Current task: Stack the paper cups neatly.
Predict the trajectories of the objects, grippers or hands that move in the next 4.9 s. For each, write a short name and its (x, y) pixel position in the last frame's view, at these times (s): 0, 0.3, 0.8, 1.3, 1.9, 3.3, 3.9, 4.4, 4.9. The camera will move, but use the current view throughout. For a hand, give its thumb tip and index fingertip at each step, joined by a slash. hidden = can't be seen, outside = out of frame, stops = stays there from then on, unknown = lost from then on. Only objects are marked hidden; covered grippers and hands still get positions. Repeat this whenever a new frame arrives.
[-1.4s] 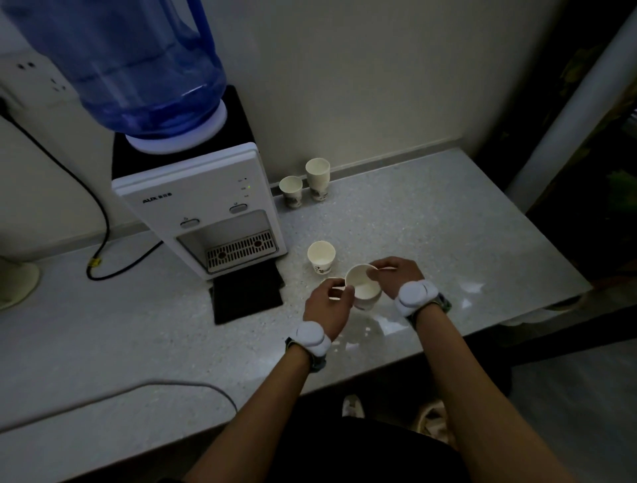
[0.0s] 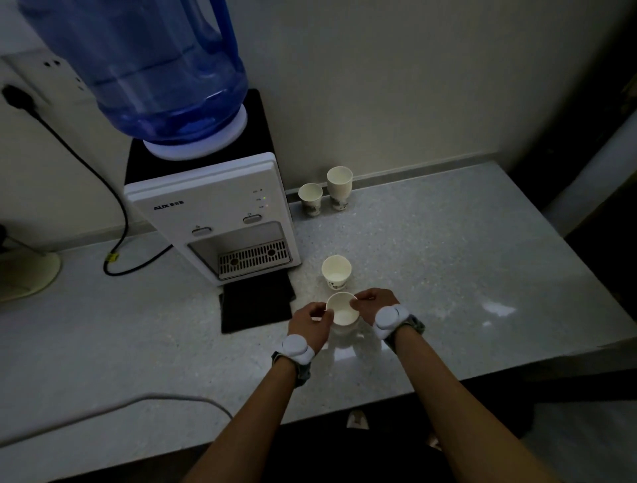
white paper cup: (342, 311) (345, 306) (345, 267) (336, 246) (334, 262) (331, 179) (312, 161) (309, 168) (309, 180)
left hand: (333, 308)/(332, 307) (336, 300)/(334, 300) (334, 262)/(333, 262) (324, 240)/(324, 239) (325, 262)/(322, 259) (335, 197)/(320, 177) (329, 174)/(301, 162) unknown
right hand: (351, 301)/(354, 298) (353, 294)/(356, 292) (352, 255)/(356, 255) (344, 236)/(347, 235) (342, 255)/(345, 255) (337, 169)/(337, 169) (316, 149)/(314, 150) (309, 157)/(310, 160) (307, 165)/(311, 170)

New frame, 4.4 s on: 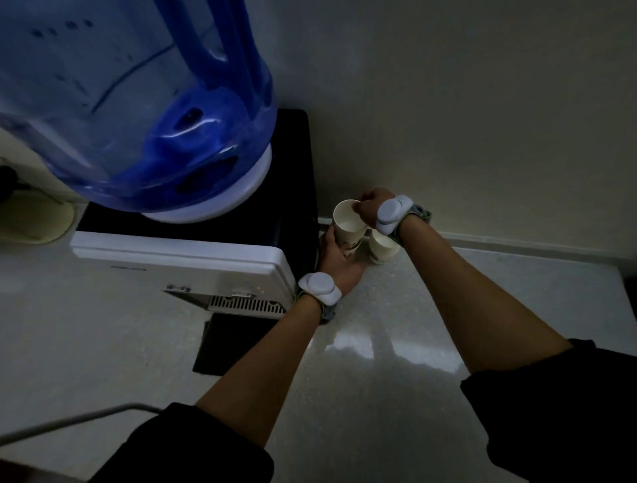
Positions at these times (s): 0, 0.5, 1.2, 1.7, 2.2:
stack of white paper cups: (382, 246) (382, 246) (382, 246) (386, 238) (376, 232)
right hand: (356, 204)/(358, 203) (351, 210)/(356, 212) (409, 228)/(407, 224) (397, 231)/(397, 233) (383, 230)/(387, 230)

